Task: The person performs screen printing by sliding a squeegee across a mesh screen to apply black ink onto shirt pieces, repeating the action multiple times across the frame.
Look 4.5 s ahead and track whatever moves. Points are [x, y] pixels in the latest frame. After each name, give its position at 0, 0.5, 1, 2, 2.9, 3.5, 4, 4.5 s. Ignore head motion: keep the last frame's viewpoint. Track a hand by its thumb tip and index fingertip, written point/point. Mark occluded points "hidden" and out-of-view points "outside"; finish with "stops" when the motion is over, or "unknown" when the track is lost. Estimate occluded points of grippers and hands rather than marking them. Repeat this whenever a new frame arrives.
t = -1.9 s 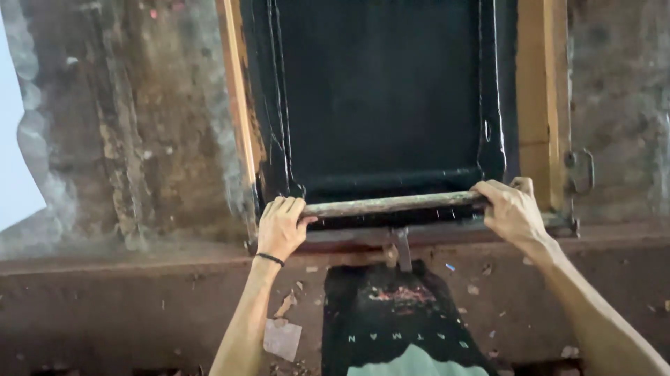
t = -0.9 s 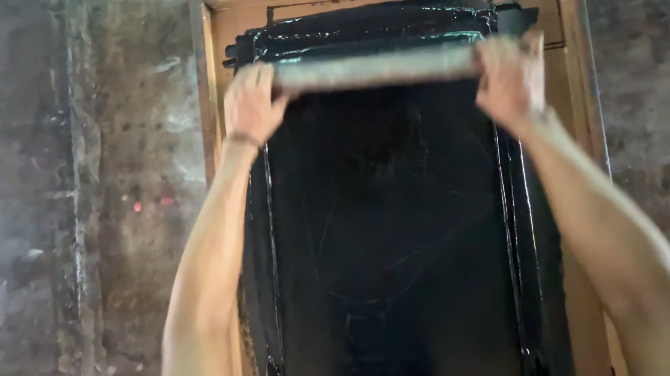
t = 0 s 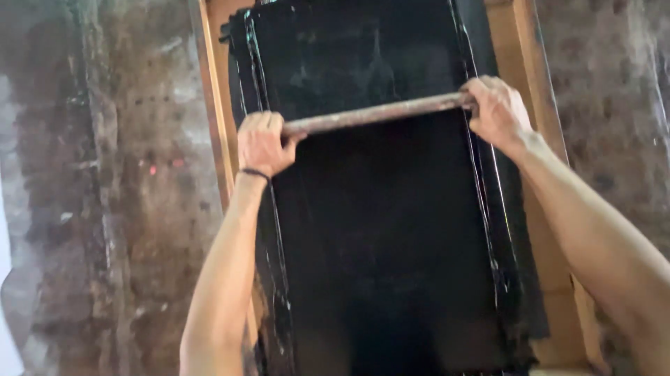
paint-stained squeegee: [377, 114] [408, 322] [358, 60] [363, 204] [387, 352] [389, 358] outside outside
wooden-framed printing screen with black ink: [382, 178] [382, 178] [382, 178] [382, 178] [382, 178] [360, 148] [348, 168] [330, 173]
left hand: [301, 133]/[280, 130] [326, 346]/[311, 325] [279, 84]/[257, 71] [283, 237]/[263, 223] outside [211, 306]/[213, 314] [191, 321]/[189, 326] [202, 287]/[203, 294]
right hand: [477, 108]/[467, 94] [524, 326]/[510, 304] [458, 59]/[452, 39] [466, 205]/[455, 193] outside/[478, 368] [586, 260]/[603, 260] [611, 244]/[610, 262] [621, 259]/[615, 282]

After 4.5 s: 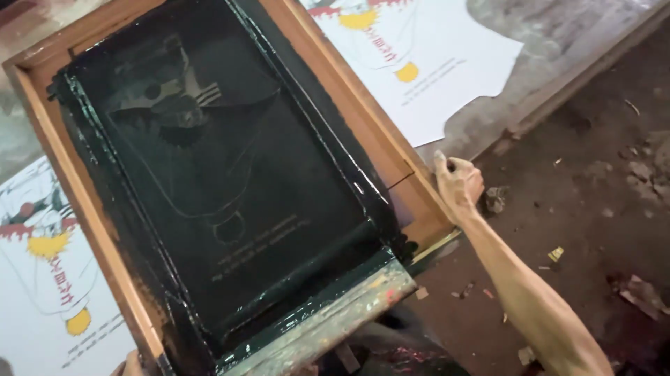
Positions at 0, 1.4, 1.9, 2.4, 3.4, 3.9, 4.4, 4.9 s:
paint-stained squeegee: [325, 329] [309, 311] [327, 327] [320, 331] [308, 258] [206, 64] outside outside
wooden-framed printing screen with black ink: [225, 172] [258, 170] [257, 158] [254, 131] stops
left hand: [139, 325]/[144, 331] [108, 343]/[118, 351] [132, 346]/[142, 353] [162, 374]/outside [238, 320]/[218, 325] [125, 111]/[97, 107] [61, 5]/outside outside
right hand: [439, 154]/[445, 171] [440, 152]/[445, 169] [443, 166]/[448, 180] [410, 229]/[410, 209] [387, 218]/[371, 211] [286, 31]/[280, 16] outside outside

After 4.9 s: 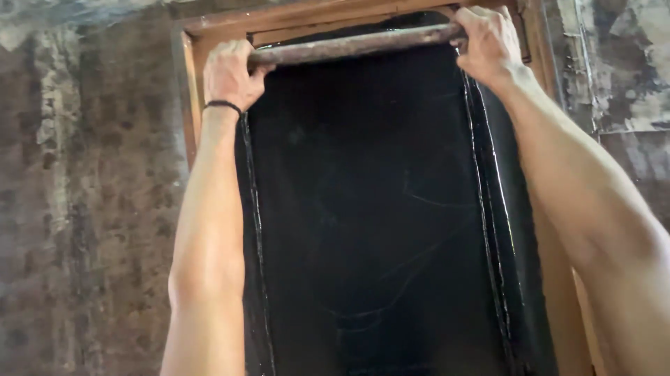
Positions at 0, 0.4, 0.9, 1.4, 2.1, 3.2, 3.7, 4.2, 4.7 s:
paint-stained squeegee: [356, 46] [383, 202] outside [360, 182] [341, 82] outside outside outside outside
wooden-framed printing screen with black ink: [377, 225] [377, 225] [377, 225] [377, 225] [377, 225] [377, 225] [377, 225] [332, 199] [334, 154]
left hand: [274, 70]/[255, 61] [290, 227]/[271, 226] outside [274, 205]/[264, 196] [255, 100]/[235, 94] outside outside outside [147, 335]/[146, 337]
right hand: [462, 48]/[463, 36] [497, 206]/[489, 192] outside [459, 181]/[450, 169] [445, 82]/[437, 66] outside outside [562, 335]/[568, 346] [583, 292]/[575, 305]

